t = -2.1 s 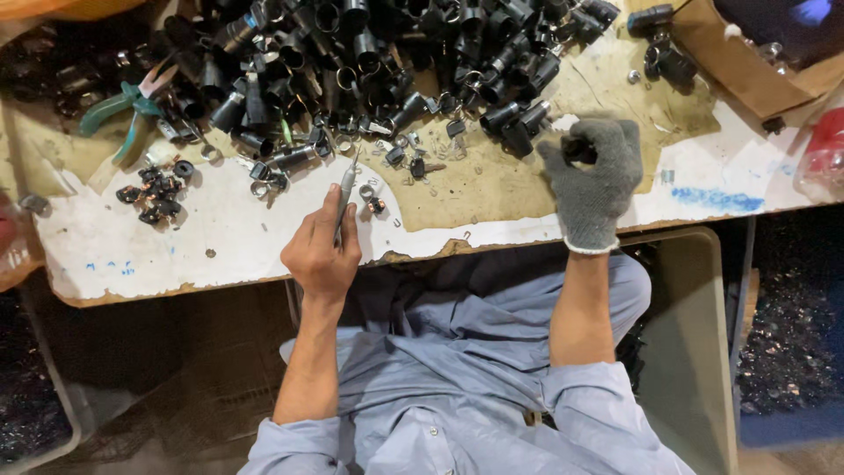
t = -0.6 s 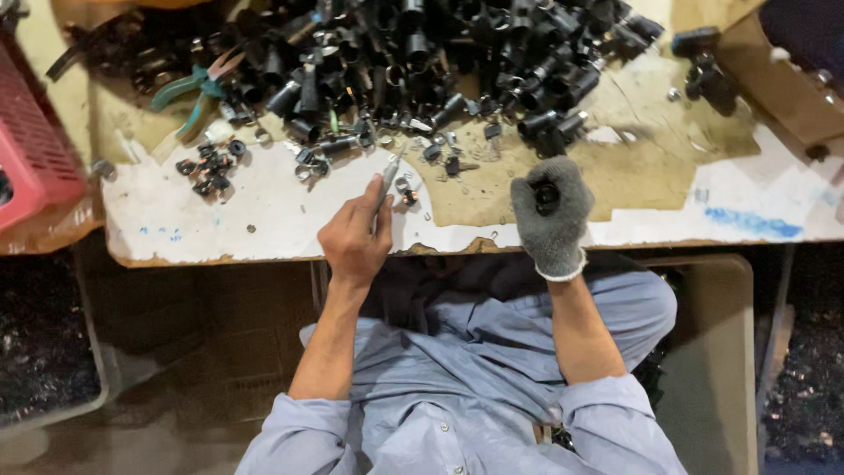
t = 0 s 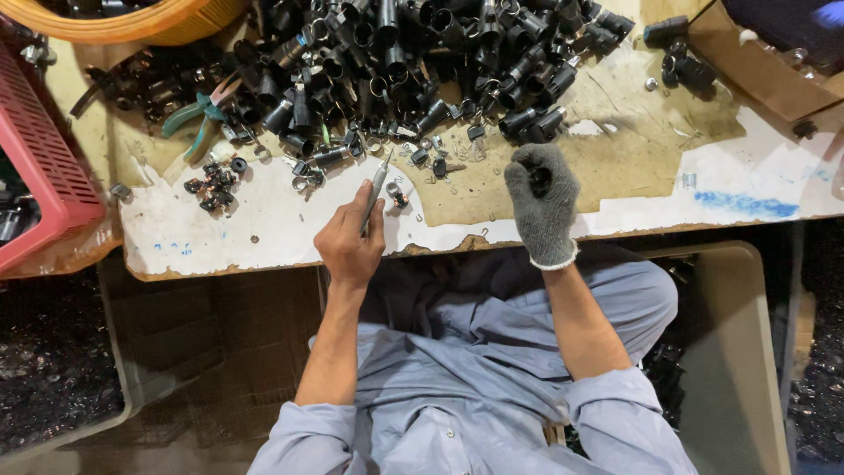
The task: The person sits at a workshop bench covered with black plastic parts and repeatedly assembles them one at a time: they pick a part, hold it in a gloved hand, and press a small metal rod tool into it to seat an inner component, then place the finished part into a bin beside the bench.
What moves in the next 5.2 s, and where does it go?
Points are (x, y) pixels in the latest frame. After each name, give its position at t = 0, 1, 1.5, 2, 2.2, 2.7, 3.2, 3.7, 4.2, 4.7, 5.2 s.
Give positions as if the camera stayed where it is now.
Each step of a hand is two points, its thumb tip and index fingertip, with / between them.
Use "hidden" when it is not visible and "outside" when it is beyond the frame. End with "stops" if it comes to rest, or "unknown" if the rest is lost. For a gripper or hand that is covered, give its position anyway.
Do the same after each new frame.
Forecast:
metal rod tool: (376, 189) (371, 203) (495, 214) (504, 211) (505, 218) (507, 213) (502, 207) (501, 209) (487, 210) (486, 216) (505, 216)
black plastic lock housing: (538, 179) (514, 192) (533, 195) (533, 196) (537, 196) (538, 196) (532, 194) (531, 193) (513, 201) hidden hidden
small silver metal cap: hidden (510, 177) (535, 184) (534, 186) (538, 185) (541, 184) (535, 183) (533, 181) (514, 186) hidden hidden
left hand: (378, 202)/(366, 180) (381, 209)/(366, 190) (485, 235)/(486, 209) (496, 233)/(495, 206) (499, 236)/(498, 209) (498, 231)/(500, 206) (486, 227)/(497, 203) (490, 225)/(501, 203) (477, 226)/(486, 206) (483, 230)/(491, 207) (504, 229)/(505, 207)
right hand: (507, 164)/(518, 161) (525, 166)/(523, 165) (556, 152)/(541, 165) (558, 152)/(540, 168) (562, 152)/(541, 167) (563, 151)/(541, 166) (558, 150)/(536, 167) (557, 150)/(534, 168) (506, 187)/(512, 176) (507, 175)/(507, 183) (517, 160)/(523, 178)

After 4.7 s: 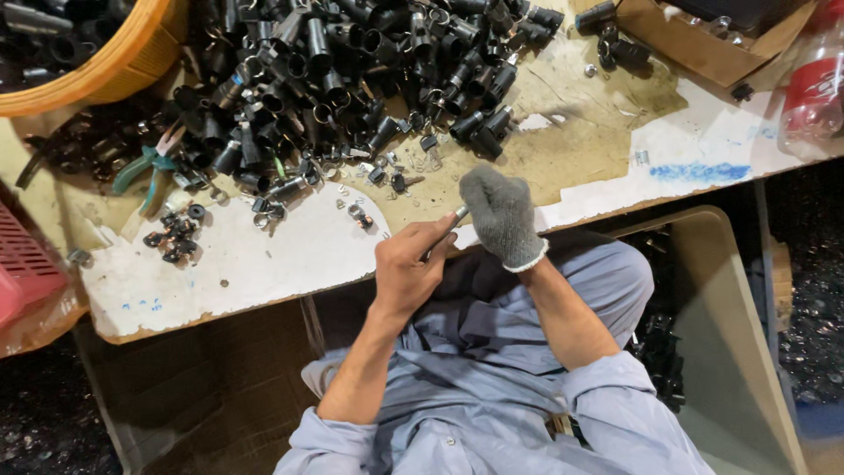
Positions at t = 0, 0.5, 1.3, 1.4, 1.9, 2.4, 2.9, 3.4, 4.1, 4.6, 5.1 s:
metal rod tool: (450, 224) (469, 221) (439, 221) (427, 219) (419, 225) (420, 229) (421, 230) (432, 226) (468, 201) (473, 196) (479, 191)
black plastic lock housing: hidden hidden (478, 176) (500, 177) (511, 157) (509, 173) (498, 188) (482, 182) (490, 177) (494, 183) (497, 187)
small silver metal cap: hidden hidden (462, 165) (443, 167) (442, 177) stops
left hand: (450, 239)/(452, 215) (471, 234)/(467, 213) (449, 225)/(440, 198) (432, 226)/(425, 199) (427, 232)/(421, 205) (429, 238)/(420, 211) (430, 239)/(421, 212) (436, 240)/(429, 210) (473, 218)/(463, 196) (477, 216)/(468, 197) (483, 214)/(473, 188)
right hand: (463, 181)/(465, 188) (471, 165)/(481, 181) (464, 169)/(465, 163) (474, 173)/(482, 149) (489, 167)/(507, 138) (495, 174)/(516, 152) (475, 179)/(483, 160) (465, 175)/(472, 157) (473, 172)/(484, 153) (497, 180)/(490, 154) (517, 152)/(495, 158)

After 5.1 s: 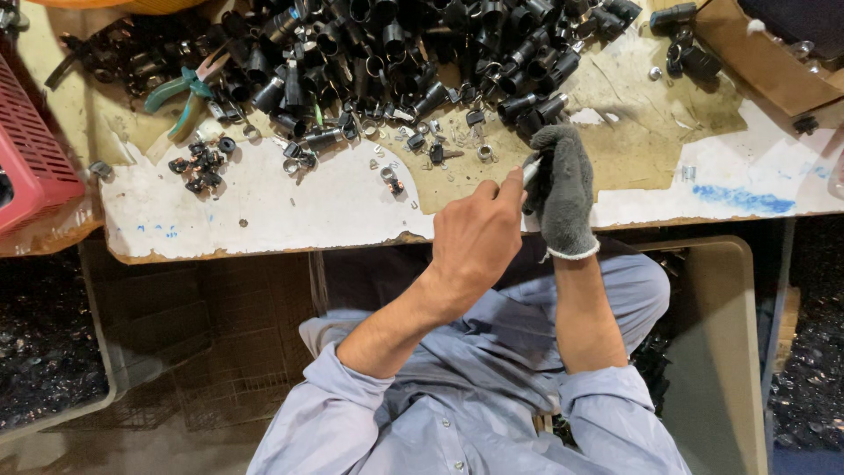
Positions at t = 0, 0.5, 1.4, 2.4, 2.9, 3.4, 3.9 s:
metal rod tool: (526, 174) (530, 171) hidden (462, 182) (422, 154) (419, 164) (419, 164)
black plastic lock housing: (538, 175) (544, 164) (556, 164) (513, 175) (602, 242) (682, 349) (703, 326)
left hand: (522, 199)/(517, 171) (511, 213)/(517, 170) (541, 201)/(538, 194) (453, 206)/(456, 183) (417, 185)/(411, 160) (401, 179)/(393, 163) (388, 178)/(382, 160)
right hand: (567, 142)/(542, 145) (569, 149)/(545, 143) (574, 158)/(535, 167) (544, 147)/(527, 142) (586, 229)/(605, 205) (643, 282)/(672, 262) (639, 266)/(671, 242)

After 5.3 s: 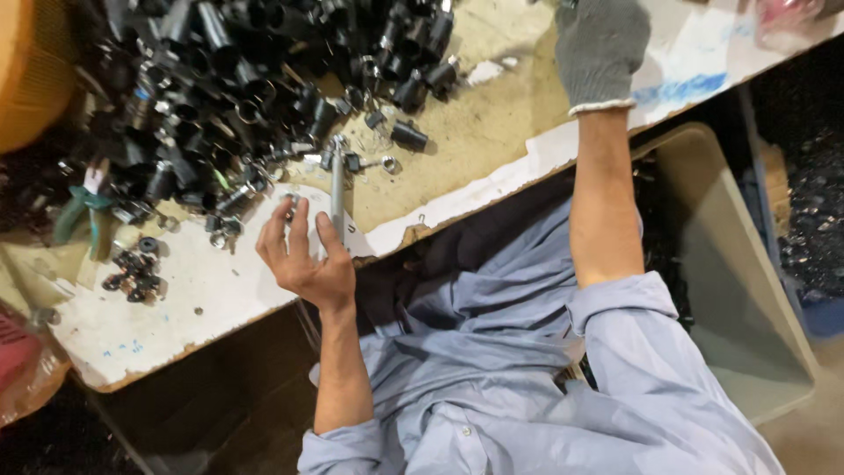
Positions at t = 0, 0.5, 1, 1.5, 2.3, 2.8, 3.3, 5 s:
metal rod tool: (338, 191) (338, 191) (338, 191) (338, 191) (338, 191) (339, 190) (341, 184) (380, 241)
black plastic lock housing: hidden (573, 108) (516, 112) (514, 115) outside hidden hidden hidden
left hand: (318, 217)/(303, 202) (323, 218)/(311, 203) (320, 221)/(307, 207) (319, 224)/(308, 211) (313, 226)/(300, 215) (343, 224)/(331, 210) (332, 223)/(316, 210) (273, 270)/(243, 266)
right hand: (568, 3)/outside (543, 103)/(580, 85) (493, 97)/(518, 82) (491, 94)/(519, 72) outside (581, 266)/(618, 239) outside unknown

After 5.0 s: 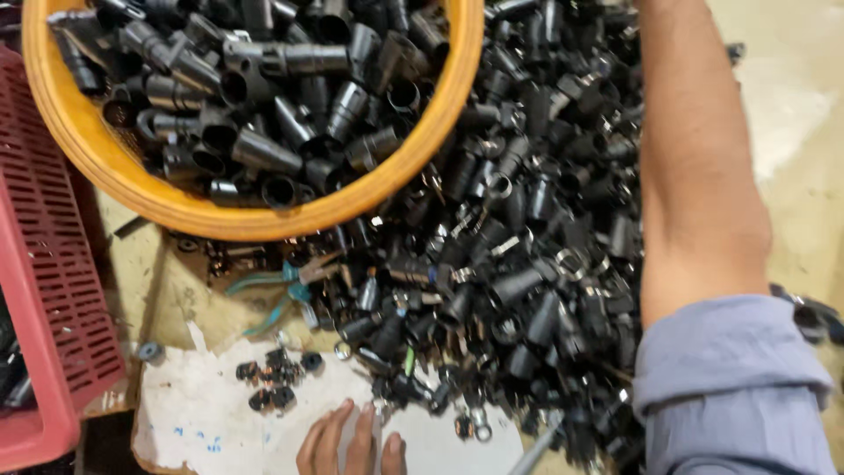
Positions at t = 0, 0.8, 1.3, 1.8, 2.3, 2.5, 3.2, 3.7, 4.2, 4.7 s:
metal rod tool: (531, 453) (531, 453) (531, 453) (531, 453) (531, 453) (531, 453) (516, 456) (457, 426) (461, 443) (488, 445)
pile of black lock parts: hidden (534, 262) (549, 292) (539, 285) (562, 299) (562, 310) (587, 330) stops
left hand: (392, 432)/(368, 411) (392, 425)/(368, 404) (390, 426)/(369, 407) (387, 425)/(365, 406) (392, 428)/(370, 409) (393, 430)/(370, 412) outside (418, 453)/(421, 440) outside/(456, 465) outside/(481, 454)

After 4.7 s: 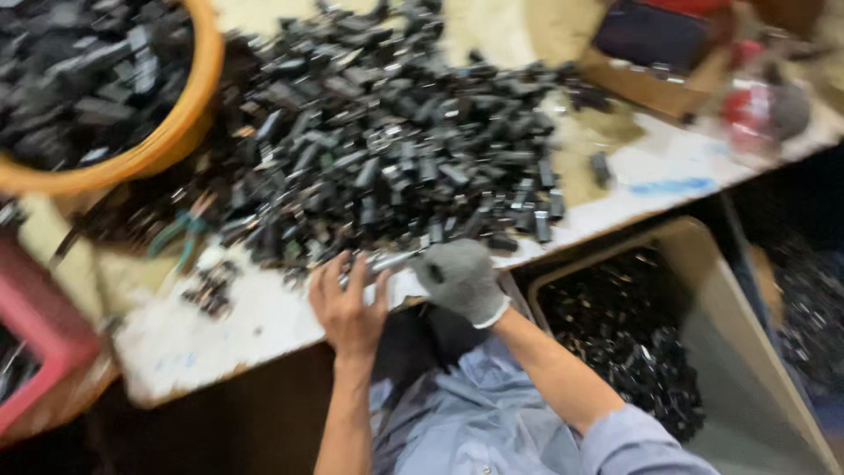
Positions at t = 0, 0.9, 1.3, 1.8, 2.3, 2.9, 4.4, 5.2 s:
black plastic lock housing: (434, 272) (428, 270) (428, 269) (453, 269) (484, 348) (450, 346) hidden hidden
handful of small black and copper inserts: (211, 288) (219, 277) (211, 301) (189, 316) (343, 337) (416, 354) (441, 348) (400, 361)
left hand: (385, 272)/(362, 256) (238, 277)/(196, 276) (225, 292)/(198, 291) (198, 300)/(185, 295) (334, 345)/(331, 319) (432, 353)/(430, 335) (456, 351)/(456, 337) (424, 350)/(420, 342)
right hand: (415, 265)/(430, 270) (406, 263)/(427, 268) (410, 263)/(431, 270) (428, 268)/(447, 268) (461, 345)/(473, 328) (451, 359)/(446, 319) (516, 261)/(521, 240) (456, 318)/(462, 317)

